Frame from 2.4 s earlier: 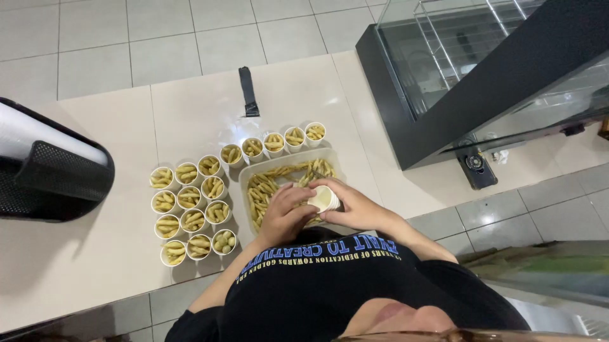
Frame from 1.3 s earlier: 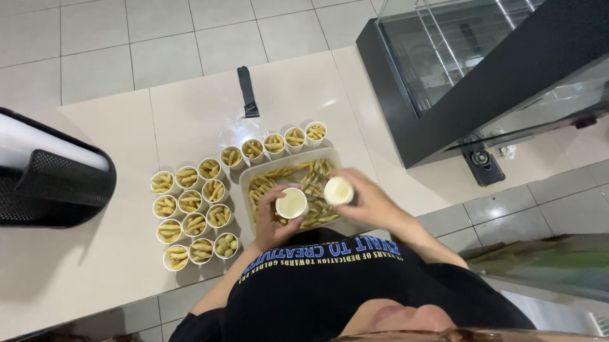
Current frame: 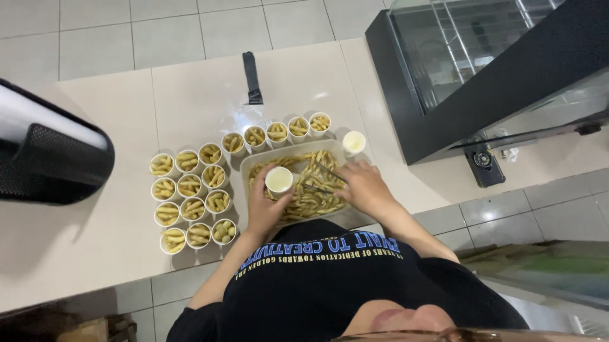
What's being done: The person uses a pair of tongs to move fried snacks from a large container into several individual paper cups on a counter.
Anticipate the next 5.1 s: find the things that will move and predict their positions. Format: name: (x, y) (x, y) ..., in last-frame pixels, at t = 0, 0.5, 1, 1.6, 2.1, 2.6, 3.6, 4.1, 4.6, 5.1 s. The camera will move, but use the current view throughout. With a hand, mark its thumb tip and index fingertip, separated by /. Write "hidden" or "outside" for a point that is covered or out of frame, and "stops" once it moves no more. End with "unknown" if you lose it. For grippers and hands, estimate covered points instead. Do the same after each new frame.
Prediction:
white paper cup: (279, 181) (253, 184) (253, 182) (258, 186) (255, 186) (255, 187) (251, 187) (254, 189) stops
metal tongs: (326, 181) (327, 187) (290, 193) (338, 157) (311, 194) (302, 157) (296, 213) (317, 162) (317, 180) (323, 163)
left hand: (291, 193)/(273, 165) (271, 188)/(242, 171) (269, 187)/(241, 171) (274, 189)/(246, 172) (272, 186)/(246, 173) (271, 187)/(246, 173) (269, 187)/(242, 174) (270, 190)/(246, 176) stops
right hand: (337, 195)/(336, 171) (343, 197)/(344, 188) (304, 202)/(292, 193) (358, 175)/(349, 162) (333, 195)/(317, 190) (324, 169)/(314, 157) (313, 210)/(300, 208) (341, 177)/(331, 164) (335, 190)/(327, 187) (344, 175)/(335, 163)

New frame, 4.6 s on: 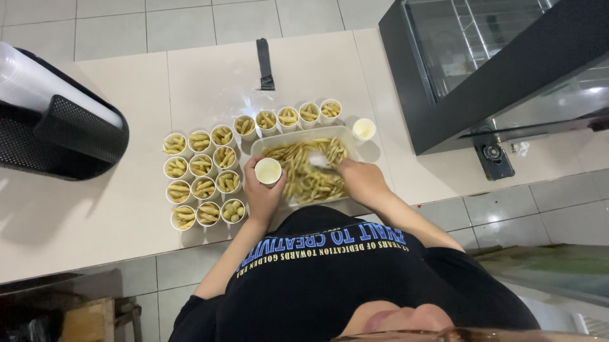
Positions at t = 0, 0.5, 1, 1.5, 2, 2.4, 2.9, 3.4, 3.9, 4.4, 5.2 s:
metal tongs: (328, 164) (335, 147) (324, 154) (336, 155) (328, 160) (305, 154) (333, 171) (302, 179) (322, 149) (294, 164) (331, 148)
right hand: (346, 175)/(338, 172) (356, 160)/(348, 147) (346, 164)/(339, 156) (353, 160)/(346, 155) (348, 166)/(339, 162) (330, 164)/(319, 152) (348, 171)/(351, 172) (309, 175)/(315, 185) (337, 155)/(341, 157) (304, 173)/(304, 166) (346, 158)/(341, 149)

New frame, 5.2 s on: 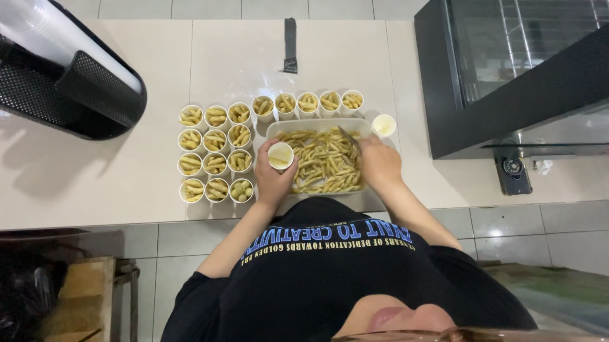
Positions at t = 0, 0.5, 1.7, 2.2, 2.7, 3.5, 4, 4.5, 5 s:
metal tongs: (351, 141) (340, 143) (328, 143) (322, 145) (348, 146) (316, 162) (358, 137) (347, 169) (312, 146)
right hand: (365, 153)/(360, 143) (352, 152)/(352, 145) (342, 147)/(342, 148) (345, 154)/(340, 147) (363, 152)/(368, 153) (328, 161)/(329, 167) (370, 149)/(372, 146) (359, 170)/(358, 164) (324, 156)/(322, 149)

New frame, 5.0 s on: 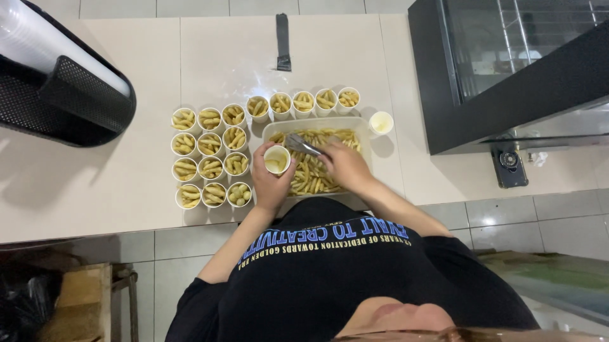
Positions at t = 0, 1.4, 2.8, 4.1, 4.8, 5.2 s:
metal tongs: (307, 147) (313, 147) (340, 145) (308, 155) (330, 137) (328, 167)
right hand: (320, 158)/(317, 150) (325, 150)/(326, 158) (354, 155)/(349, 145) (324, 159)/(324, 166) (346, 150)/(339, 142) (346, 169)/(344, 167)

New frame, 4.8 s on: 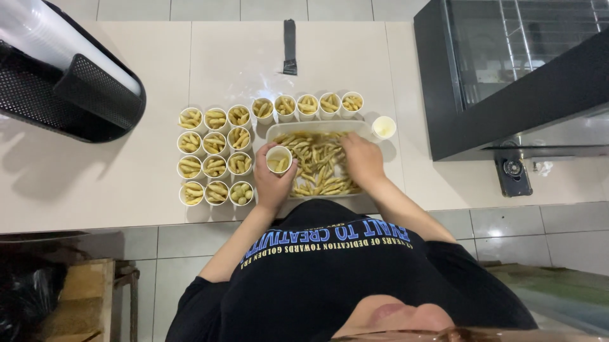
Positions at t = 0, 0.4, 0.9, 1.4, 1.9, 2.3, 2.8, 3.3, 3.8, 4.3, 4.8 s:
metal tongs: (333, 138) (330, 168) (322, 146) (332, 144) (331, 140) (321, 151) (340, 139) (330, 175) (331, 175) (345, 173) (310, 168)
right hand: (349, 151)/(342, 143) (349, 170)/(347, 168) (338, 153)/(331, 140) (346, 152)/(343, 143) (348, 151)/(344, 144) (342, 161)/(336, 150) (354, 149)/(352, 139) (344, 175)/(348, 177) (348, 175)/(353, 177) (360, 171)/(365, 172) (320, 169)/(324, 175)

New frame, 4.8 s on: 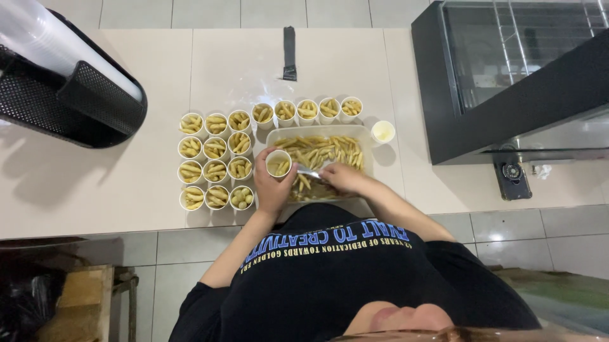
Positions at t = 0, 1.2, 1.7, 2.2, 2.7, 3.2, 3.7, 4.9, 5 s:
metal tongs: (310, 173) (329, 169) (329, 146) (323, 145) (312, 150) (327, 162) (354, 174) (307, 161) (311, 157)
right hand: (320, 173)/(324, 179) (347, 169)/(342, 167) (344, 155)/(345, 150) (337, 154)/(338, 147) (333, 161)/(328, 150) (340, 168)/(347, 167) (369, 172)/(377, 176) (319, 168)/(321, 164) (325, 165)/(326, 161)

